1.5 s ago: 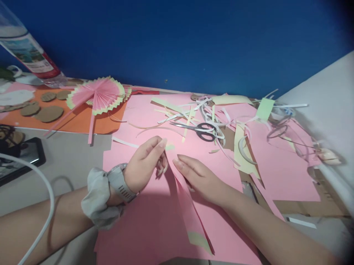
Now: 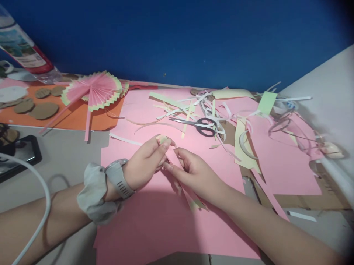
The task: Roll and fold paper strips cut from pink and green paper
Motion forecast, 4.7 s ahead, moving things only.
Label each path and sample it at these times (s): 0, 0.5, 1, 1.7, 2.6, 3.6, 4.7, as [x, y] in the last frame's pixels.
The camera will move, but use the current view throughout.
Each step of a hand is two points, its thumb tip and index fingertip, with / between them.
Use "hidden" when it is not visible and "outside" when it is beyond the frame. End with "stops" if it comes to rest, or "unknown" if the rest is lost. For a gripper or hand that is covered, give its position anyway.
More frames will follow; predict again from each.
pleated pink paper strip with green ends: [181, 175] [183, 177] [184, 177] [184, 178] [184, 187] [185, 186] [175, 160]
left hand: [171, 140]/[174, 147] [168, 138]/[175, 144] [169, 137]/[172, 149] [165, 134]/[174, 143] [177, 147]/[170, 162] [183, 152]/[179, 170] [166, 132]/[161, 151]
right hand: [167, 162]/[166, 165] [169, 156]/[174, 169] [171, 157]/[173, 171] [169, 157]/[170, 168] [175, 154]/[172, 173] [179, 151]/[165, 160] [172, 153]/[172, 170]

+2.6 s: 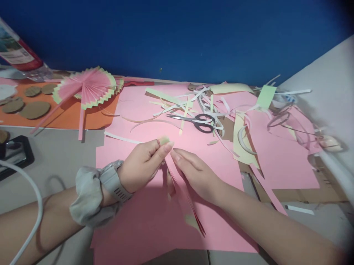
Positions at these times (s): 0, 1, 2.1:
pleated pink paper strip with green ends: [181, 185] [182, 184] [172, 158]
left hand: [174, 145]/[166, 160] [180, 150]/[176, 168] [162, 130]/[157, 150]
right hand: [172, 152]/[169, 171] [175, 148]/[161, 158] [168, 151]/[169, 168]

